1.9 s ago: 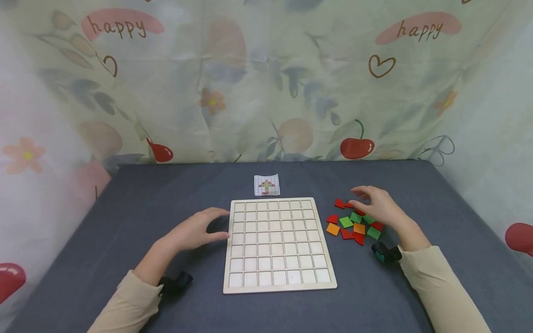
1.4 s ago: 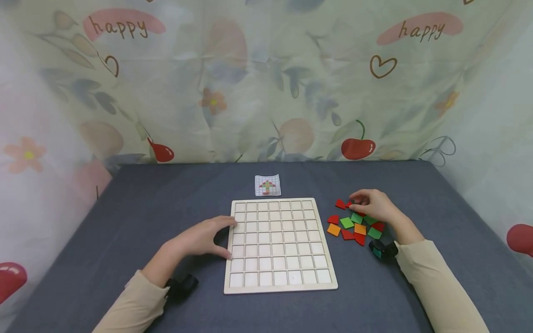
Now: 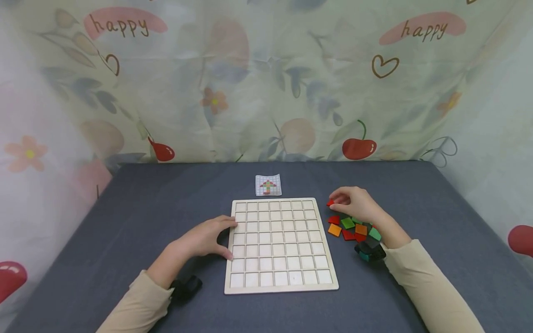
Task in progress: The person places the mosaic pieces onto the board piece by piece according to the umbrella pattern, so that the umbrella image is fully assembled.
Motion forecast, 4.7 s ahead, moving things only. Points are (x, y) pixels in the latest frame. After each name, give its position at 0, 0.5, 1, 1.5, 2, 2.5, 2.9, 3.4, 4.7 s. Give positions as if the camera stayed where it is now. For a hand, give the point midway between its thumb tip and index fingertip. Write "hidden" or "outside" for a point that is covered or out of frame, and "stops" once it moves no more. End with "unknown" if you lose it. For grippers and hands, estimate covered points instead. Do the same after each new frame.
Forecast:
red triangle tile: (331, 202) (309, 207) (290, 211) (275, 214) stops
right hand: (328, 203) (307, 207) (289, 210) (275, 213) (274, 215) (278, 209) (306, 198) (335, 198) (329, 201)

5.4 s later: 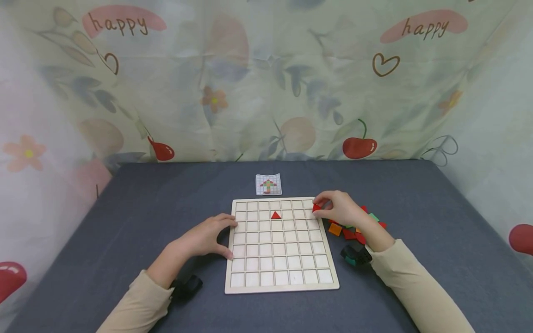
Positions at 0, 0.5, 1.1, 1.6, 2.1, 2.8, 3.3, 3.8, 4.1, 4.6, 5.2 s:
red quarter-circle tile: (317, 207) (304, 214) (291, 221) (288, 223) stops
right hand: (312, 208) (301, 214) (287, 222) (284, 223) (285, 223) (287, 220) (319, 205) (332, 217) (333, 218) (332, 215) (327, 215)

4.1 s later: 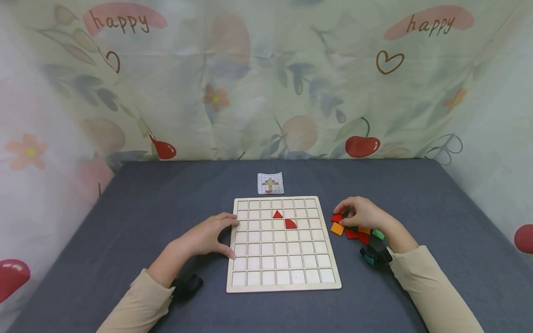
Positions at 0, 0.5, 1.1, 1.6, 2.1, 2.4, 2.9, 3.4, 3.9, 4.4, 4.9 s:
red quarter-circle tile: (336, 218) (335, 214) (331, 212) (322, 215) (314, 221) (309, 224) (305, 229) (305, 231) stops
right hand: (335, 217) (334, 214) (329, 214) (318, 216) (310, 223) (305, 227) (301, 231) (301, 233) (301, 233) (326, 212) (348, 218)

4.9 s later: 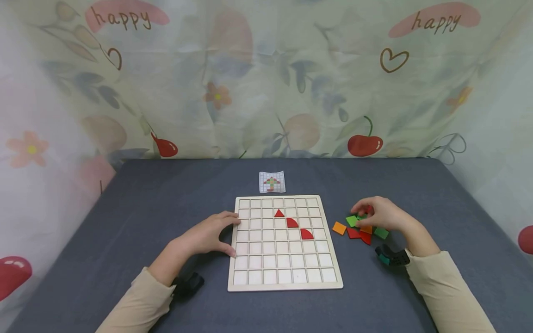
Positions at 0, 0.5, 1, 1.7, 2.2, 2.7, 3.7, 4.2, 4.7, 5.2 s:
lime green square tile: (352, 220) (352, 221) (349, 217) (337, 214) (326, 217) (314, 220) (298, 230) (294, 233) stops
right hand: (350, 218) (349, 221) (347, 218) (336, 215) (325, 217) (313, 220) (298, 231) (294, 232) stops

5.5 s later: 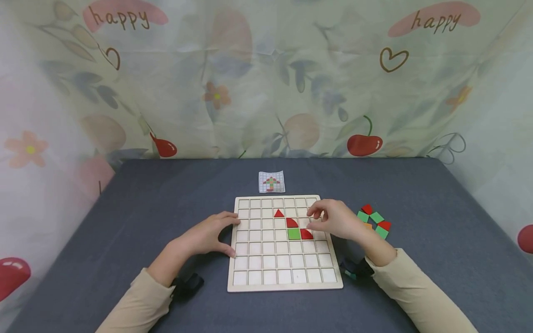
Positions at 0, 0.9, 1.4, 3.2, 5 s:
green square tile: (363, 216) (363, 216) (360, 214) (312, 217) (281, 222)
right hand: (307, 221) (352, 212) (352, 213) (309, 219) (282, 222)

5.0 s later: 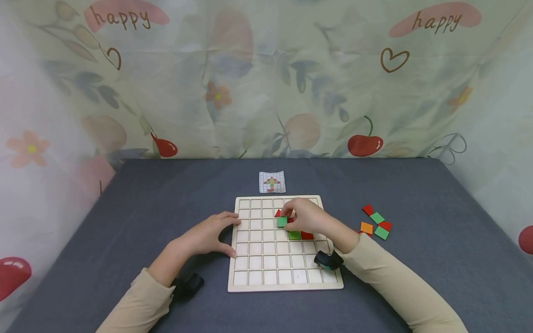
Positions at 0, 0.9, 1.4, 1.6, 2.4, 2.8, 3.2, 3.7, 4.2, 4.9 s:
orange square tile: (340, 229) (340, 229) (340, 229) (340, 229) (339, 225) (336, 220) (327, 221) (317, 223) (306, 226) (287, 233)
right hand: (283, 222) (283, 220) (317, 210) (328, 220) (335, 225) (332, 220) (324, 221) (315, 224) (303, 227) (286, 233)

